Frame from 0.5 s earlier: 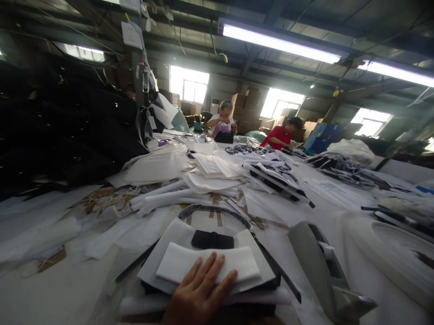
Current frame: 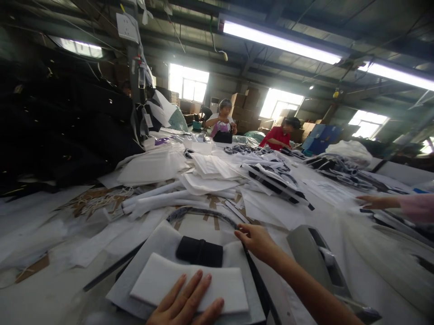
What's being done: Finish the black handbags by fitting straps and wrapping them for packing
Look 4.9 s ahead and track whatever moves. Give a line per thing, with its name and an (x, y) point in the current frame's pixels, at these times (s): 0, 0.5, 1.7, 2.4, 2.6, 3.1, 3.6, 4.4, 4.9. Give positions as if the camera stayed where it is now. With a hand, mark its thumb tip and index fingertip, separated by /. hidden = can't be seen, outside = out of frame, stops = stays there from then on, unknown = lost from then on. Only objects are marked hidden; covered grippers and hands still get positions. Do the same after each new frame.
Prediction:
black handbag wrapped in white foam: (193, 271) (193, 271) (195, 278) (197, 276) (196, 277) (191, 280) (194, 275) (201, 278) (200, 275)
strip of clear tape: hidden (229, 223) (242, 301) (242, 298) (241, 293) (233, 285) (238, 283) (255, 285) (254, 283)
left hand: (205, 322)/(223, 301) outside/(223, 304) outside/(223, 307) (214, 323)/(227, 305) (214, 322)/(226, 303) outside/(221, 308) (190, 316)/(209, 302) (212, 320)/(234, 303) (213, 319)/(233, 305)
right hand: (235, 232)/(235, 234) (229, 232)/(227, 216) outside (243, 315)/(233, 319) outside/(232, 315) outside/(228, 307) outside/(230, 312) outside/(233, 315) outside/(246, 310)

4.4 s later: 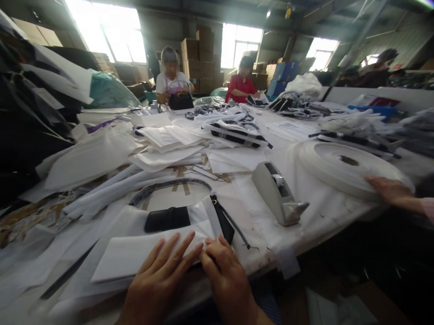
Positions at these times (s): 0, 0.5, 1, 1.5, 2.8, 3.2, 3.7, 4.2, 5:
black handbag wrapped in white foam: (161, 242) (161, 240) (159, 244) (162, 240) (162, 233) (161, 232) (161, 227) (163, 225) (160, 223)
strip of clear tape: (202, 227) (200, 227) (198, 235) (189, 234) stops
left hand: (180, 265)/(199, 245) (183, 264)/(199, 247) (186, 265)/(201, 251) (182, 264)/(200, 250) (184, 253)/(198, 239) (181, 249)/(197, 234) (182, 236)/(196, 222) (185, 236)/(197, 222) (181, 235)/(196, 219)
right hand: (209, 261)/(198, 254) (220, 258)/(208, 246) (217, 254)/(208, 250) (214, 268)/(209, 271) (214, 268)/(209, 262) (210, 256)/(204, 261) (212, 242)/(203, 246) (209, 243)/(203, 245) (207, 239)/(205, 245)

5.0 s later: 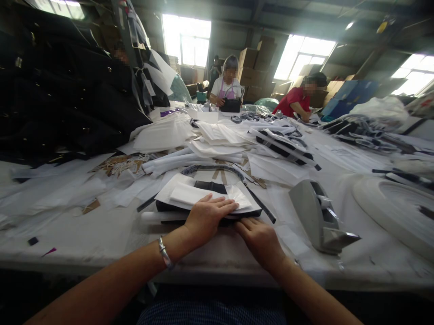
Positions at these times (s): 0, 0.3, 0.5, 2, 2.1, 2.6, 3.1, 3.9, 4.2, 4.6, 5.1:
left hand: (223, 212)/(238, 205) (220, 207)/(235, 197) (220, 206)/(234, 194) (220, 212)/(236, 205) (220, 213)/(236, 206) (224, 217)/(238, 210) (228, 221)/(240, 215) (229, 220)/(238, 215) (226, 227)/(238, 221) (227, 222)/(236, 218) (226, 222)/(236, 220)
right hand: (240, 226)/(237, 230) (241, 221)/(240, 224) (243, 218)/(240, 222) (251, 255)/(248, 254) (248, 249)/(248, 236) (260, 256)/(244, 252) (261, 269)/(243, 259) (246, 210)/(240, 214) (250, 216)/(241, 219) (242, 212)/(241, 214) (239, 213)/(243, 211)

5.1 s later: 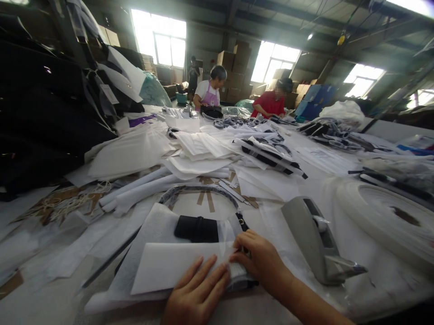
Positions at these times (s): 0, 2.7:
right hand: (232, 255)/(237, 254) (363, 286)/(353, 284)

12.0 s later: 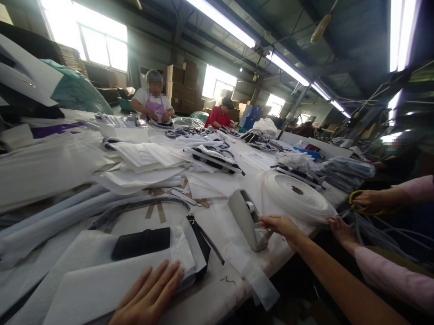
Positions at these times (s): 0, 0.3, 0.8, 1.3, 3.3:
black handbag wrapped in white foam: (132, 266) (132, 267) (133, 265) (127, 272) (142, 266)
strip of clear tape: hidden (270, 229) (270, 242) (267, 254) (176, 233)
left hand: (168, 302)/(183, 270) (163, 300)/(183, 270) (163, 301)/(183, 270) (163, 290)/(183, 269) unknown

